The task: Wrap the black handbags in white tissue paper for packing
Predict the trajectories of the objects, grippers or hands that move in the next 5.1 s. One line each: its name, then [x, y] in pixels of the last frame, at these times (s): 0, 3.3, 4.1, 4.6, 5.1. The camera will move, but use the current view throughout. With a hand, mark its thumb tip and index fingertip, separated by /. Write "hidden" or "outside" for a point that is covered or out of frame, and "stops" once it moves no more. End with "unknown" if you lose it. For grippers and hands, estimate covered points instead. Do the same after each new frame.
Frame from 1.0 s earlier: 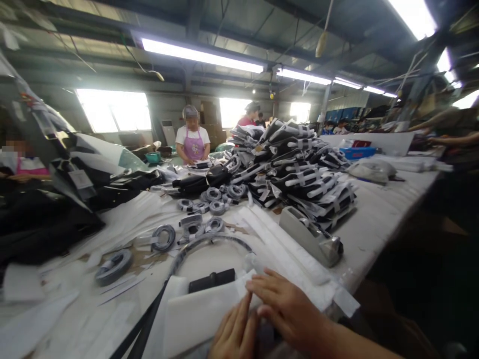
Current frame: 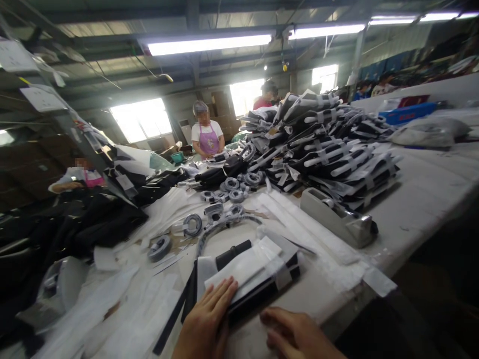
black handbag with wrapped handles: [243, 277] hidden hidden hidden [249, 285]
white tissue strip: hidden [212, 254] [201, 242] [208, 263] [234, 294]
right hand: [270, 337]/[261, 324] [217, 247]/[221, 245] [199, 238]/[203, 238] [214, 260]/[219, 263] [251, 313]/[241, 323]

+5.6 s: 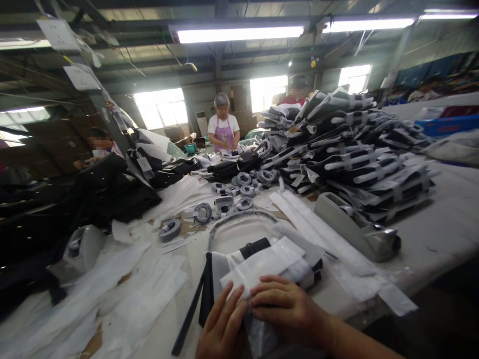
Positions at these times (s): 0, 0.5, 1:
white tissue strip: [249, 284] [245, 279] [242, 275]
right hand: [265, 315]/[255, 318] [254, 315]/[247, 301] [252, 301]/[247, 300]

